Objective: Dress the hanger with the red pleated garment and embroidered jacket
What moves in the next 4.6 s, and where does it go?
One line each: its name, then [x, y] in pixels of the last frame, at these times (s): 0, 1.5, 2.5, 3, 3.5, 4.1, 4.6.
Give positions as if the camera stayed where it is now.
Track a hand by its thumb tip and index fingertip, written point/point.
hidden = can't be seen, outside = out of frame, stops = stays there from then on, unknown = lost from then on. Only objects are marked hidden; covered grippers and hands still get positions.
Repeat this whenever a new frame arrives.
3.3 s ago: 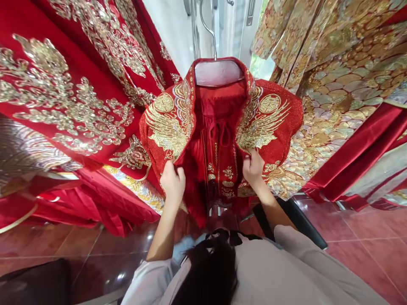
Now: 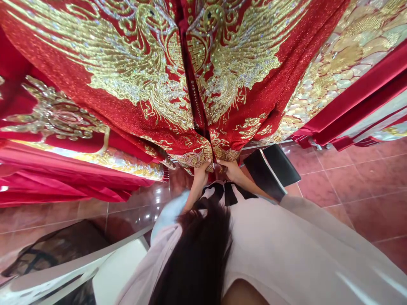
red jacket with gold embroidery: [197, 85] [193, 81] [197, 83] [189, 73] [188, 73] [196, 68] [190, 65]
right hand: [216, 162]/[220, 156] [208, 159]/[210, 165] [205, 152]/[205, 157] [197, 112]/[200, 114] outside outside unknown

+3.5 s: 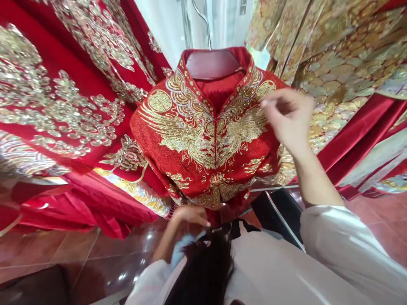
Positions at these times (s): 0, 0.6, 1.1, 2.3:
left hand: [215, 200]/[210, 198] [146, 113]/[149, 105] [165, 30]/[174, 71] [166, 116]/[148, 94]
right hand: [260, 104]/[256, 106] [286, 72]/[286, 95] [237, 50]/[258, 65] [221, 130]/[231, 124]

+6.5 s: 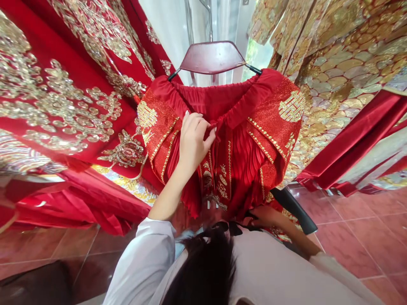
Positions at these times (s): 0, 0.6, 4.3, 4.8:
red pleated skirt: [219, 144] [215, 148] hidden [215, 162]
left hand: [213, 128]/[210, 130] [220, 167]/[221, 160] unknown
right hand: [246, 219]/[245, 214] [232, 162]/[232, 154] unknown

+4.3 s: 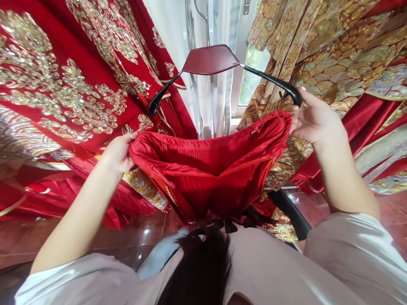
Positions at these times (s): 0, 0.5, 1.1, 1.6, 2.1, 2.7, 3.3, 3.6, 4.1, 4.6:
red pleated skirt: hidden [211, 159] [210, 159] [217, 158] [212, 154] [204, 148] [205, 147] [205, 147] [206, 145] [208, 142]
maroon and black hanger: hidden [216, 57] [207, 61] [202, 60] [203, 61] [208, 60] stops

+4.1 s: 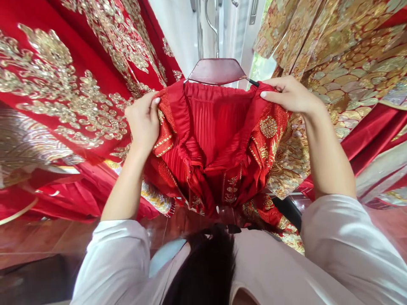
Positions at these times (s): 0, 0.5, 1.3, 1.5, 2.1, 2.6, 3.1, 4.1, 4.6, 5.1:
red pleated skirt: [213, 152] [215, 149] [215, 154] [215, 155] [216, 154] [213, 153] [217, 147] [232, 151] [225, 154] [217, 158]
maroon and black hanger: [217, 71] [217, 71] [217, 71] [217, 71] [217, 71] [217, 71] [217, 71] [229, 72] [217, 70] [214, 71]
left hand: [157, 101]/[161, 98] [185, 84]/[182, 83] [188, 95]/[173, 94] unknown
right hand: [259, 98]/[252, 100] [288, 96]/[282, 110] [294, 94]/[285, 104] [279, 89]/[278, 104] [249, 72]/[248, 74] [268, 82]/[275, 98] [269, 82]/[269, 90] [342, 66]/[352, 67] unknown

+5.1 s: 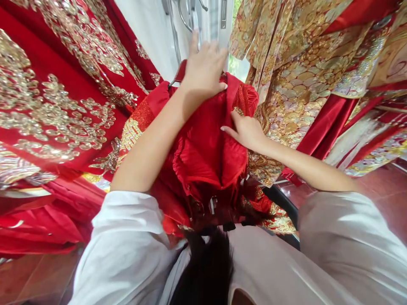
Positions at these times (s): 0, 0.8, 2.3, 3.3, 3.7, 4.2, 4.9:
red pleated skirt: [207, 157] [207, 150] [202, 146] [204, 146] [205, 145] [205, 141] [205, 140]
left hand: [225, 86]/[222, 57] [168, 91]/[159, 106] [206, 170]/[204, 170] [210, 185]/[211, 183] [203, 175]/[205, 178] [209, 174]/[205, 171] [198, 176]/[201, 172]

